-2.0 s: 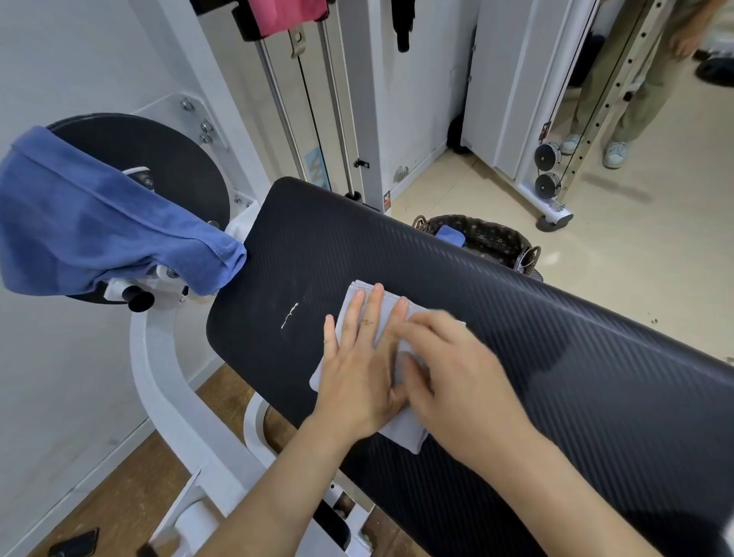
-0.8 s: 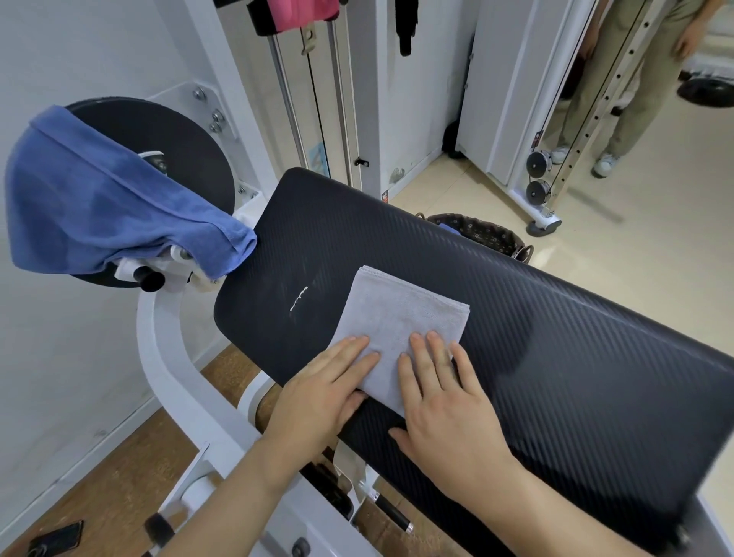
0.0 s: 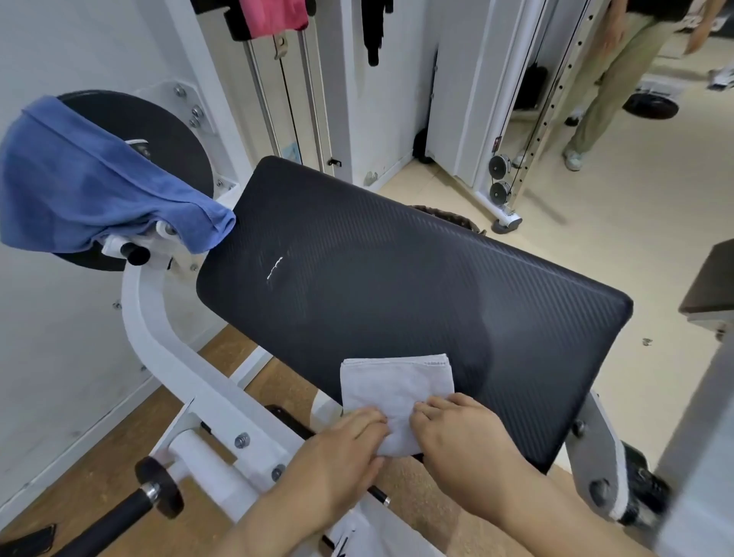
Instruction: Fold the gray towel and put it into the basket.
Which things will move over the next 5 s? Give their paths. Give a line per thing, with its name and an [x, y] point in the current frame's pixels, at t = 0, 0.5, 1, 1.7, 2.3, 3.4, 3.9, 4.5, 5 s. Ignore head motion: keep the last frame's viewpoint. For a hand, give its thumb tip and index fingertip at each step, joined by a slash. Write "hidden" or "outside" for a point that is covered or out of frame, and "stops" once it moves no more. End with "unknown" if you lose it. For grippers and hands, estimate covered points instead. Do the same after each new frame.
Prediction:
gray towel: [397, 400] [389, 387] [397, 375] [404, 361] [361, 458] hidden hidden outside outside
left hand: [385, 453]/[392, 421] [361, 390]/[367, 375] [376, 404]/[386, 369] [386, 372]/[384, 349] [369, 453]/[303, 366] outside outside outside outside
right hand: [441, 478]/[435, 460] [418, 378]/[420, 365] [433, 372]/[432, 352] [418, 377]/[410, 342] [362, 433]/[345, 414] outside outside outside outside

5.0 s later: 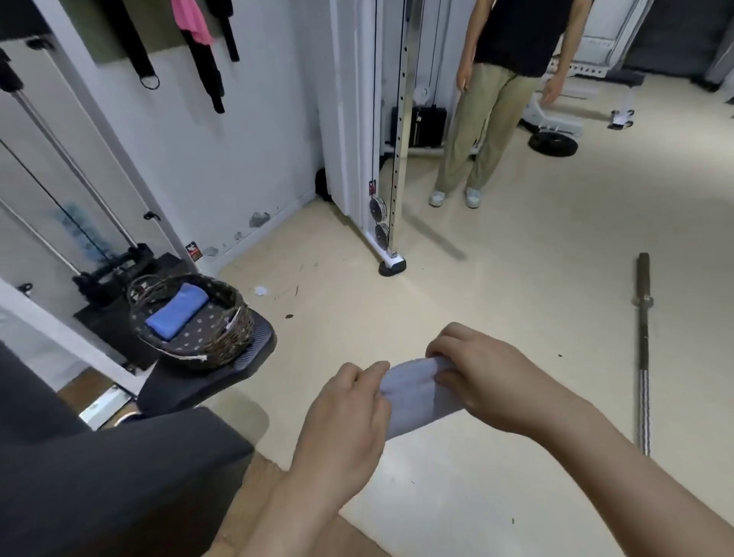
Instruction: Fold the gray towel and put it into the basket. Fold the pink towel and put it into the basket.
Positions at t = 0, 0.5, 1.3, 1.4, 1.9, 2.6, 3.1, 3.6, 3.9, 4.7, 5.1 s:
gray towel: [415, 396] [320, 275] [198, 286] [192, 295] [192, 310] stops
left hand: [373, 380]/[387, 346] [304, 321]/[301, 283] [173, 307]/[174, 300] [172, 320]/[170, 312] [176, 329]/[168, 320] [189, 306]/[175, 302] [195, 316]/[173, 308] [171, 286]/[173, 287] [184, 227]/[185, 223] outside outside
right hand: [438, 358]/[424, 353] [352, 279]/[332, 266] [232, 276]/[214, 276] [229, 282]/[211, 282] [206, 299]/[192, 296] [193, 296]/[190, 294] [183, 296]/[184, 293] [198, 236]/[186, 236] [213, 189]/[201, 189] outside outside

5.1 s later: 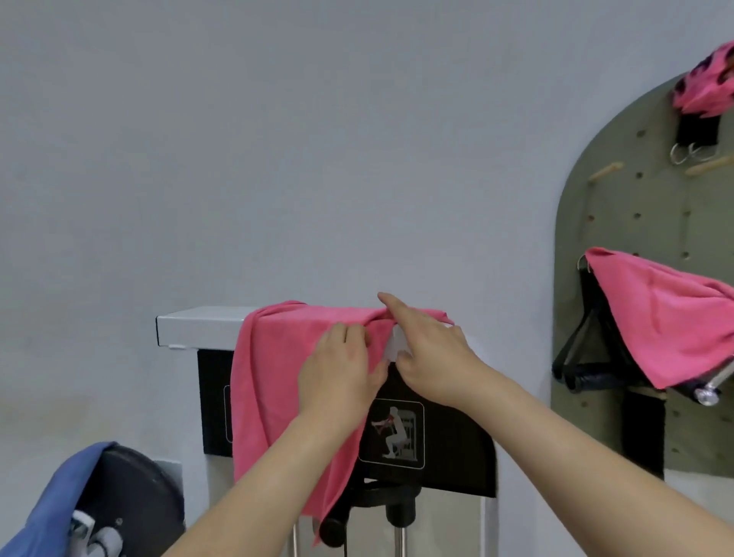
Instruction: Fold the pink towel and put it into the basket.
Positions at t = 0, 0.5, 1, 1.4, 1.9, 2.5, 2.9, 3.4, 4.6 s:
pink towel: [292, 385] [325, 409] [393, 418] outside outside hidden hidden hidden hidden
left hand: [383, 353]/[364, 340] [367, 317]/[377, 319] [479, 347]/[477, 310] outside unknown
right hand: [404, 349]/[380, 289] [380, 328]/[374, 319] [563, 389]/[551, 391] outside unknown

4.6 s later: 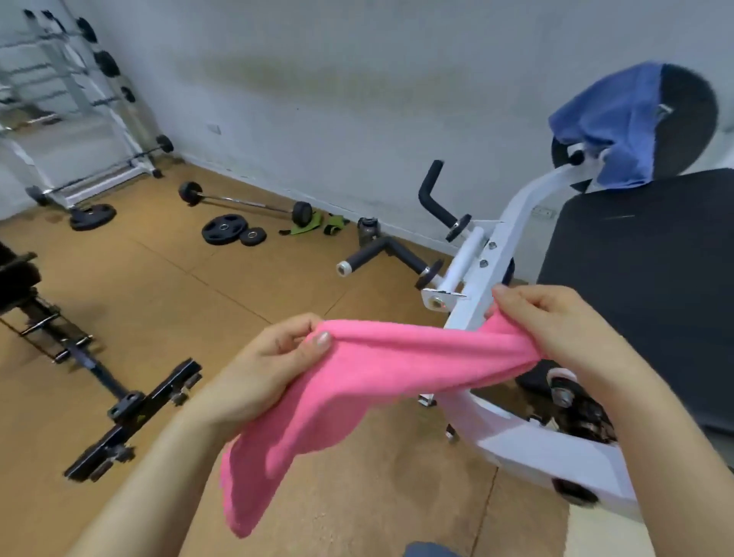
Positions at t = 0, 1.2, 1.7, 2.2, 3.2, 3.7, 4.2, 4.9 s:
pink towel: [356, 373] [583, 243] [639, 246] [648, 229] [640, 246] [650, 262] [651, 272] [655, 268]
left hand: [344, 327]/[342, 346] [631, 147]/[632, 154] [728, 163]/[709, 174] [724, 169]/outside [700, 266]/outside [582, 374]/[591, 369] [554, 362]/[594, 376] [544, 365]/[573, 370]
right hand: [482, 298]/[483, 330] [670, 255]/[655, 262] outside outside outside outside outside outside/[727, 395]

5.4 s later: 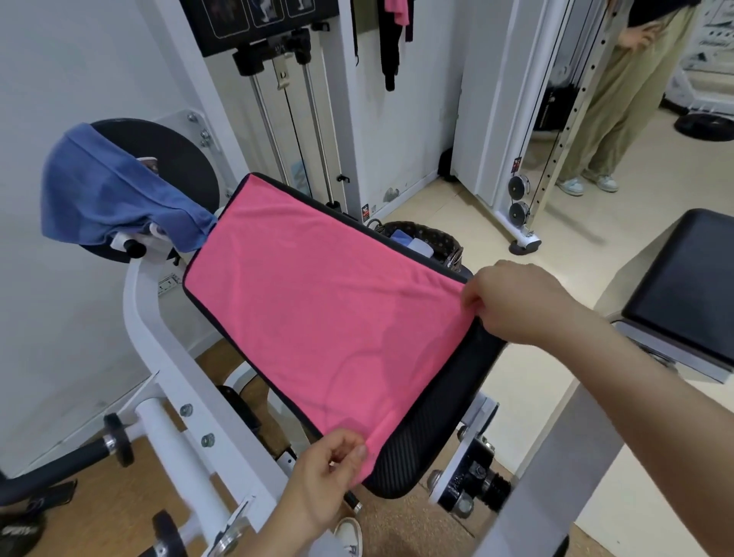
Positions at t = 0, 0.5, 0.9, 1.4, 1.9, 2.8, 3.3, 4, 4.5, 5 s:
pink towel: [330, 316] [282, 289] [252, 275] [259, 267] [265, 265] [165, 255] [183, 296] [295, 292] [300, 288] [321, 291]
left hand: [365, 447]/[368, 457] [238, 353]/[239, 358] [181, 304]/[184, 298] [182, 282]/[183, 275] [195, 282]/[188, 274] [96, 253]/[107, 255] [149, 188]/[153, 194] [287, 195]/[288, 194] [291, 183]/[294, 187] [223, 291]/[221, 282]
right hand: [482, 302]/[459, 308] [360, 211]/[345, 211] [270, 175]/[264, 175] [251, 173]/[249, 178] [254, 181]/[250, 183] [204, 179]/[211, 182] [258, 249]/[274, 267] [391, 251]/[392, 256] [398, 235]/[404, 243] [283, 360]/[278, 335]

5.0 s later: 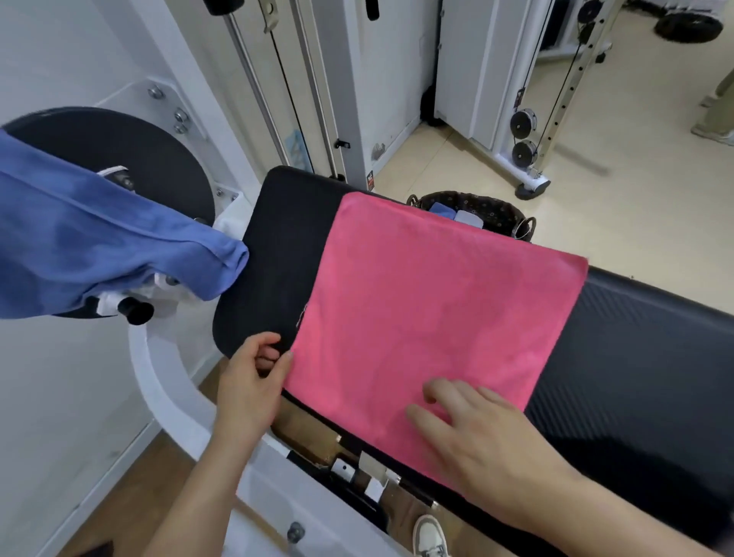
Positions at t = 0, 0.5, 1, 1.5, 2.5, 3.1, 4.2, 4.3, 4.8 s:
pink towel: [427, 327] [430, 329] [426, 331] [417, 338] [414, 349] [433, 302] [431, 302] [422, 276] [378, 308]
left hand: [291, 353]/[283, 340] [283, 376]/[276, 374] [283, 371]/[282, 372] [276, 369]/[270, 374] [259, 384]/[272, 378] [334, 214]/[338, 203] [333, 234]/[339, 220] [298, 225]/[306, 214] [333, 447]/[346, 424]
right hand: [434, 457]/[417, 423] [464, 507]/[442, 475] [489, 520]/[471, 498] [474, 539]/[460, 514] [494, 478]/[476, 474] [566, 277]/[555, 278] [555, 273]/[555, 273] [545, 230]/[543, 229] [464, 232]/[452, 232]

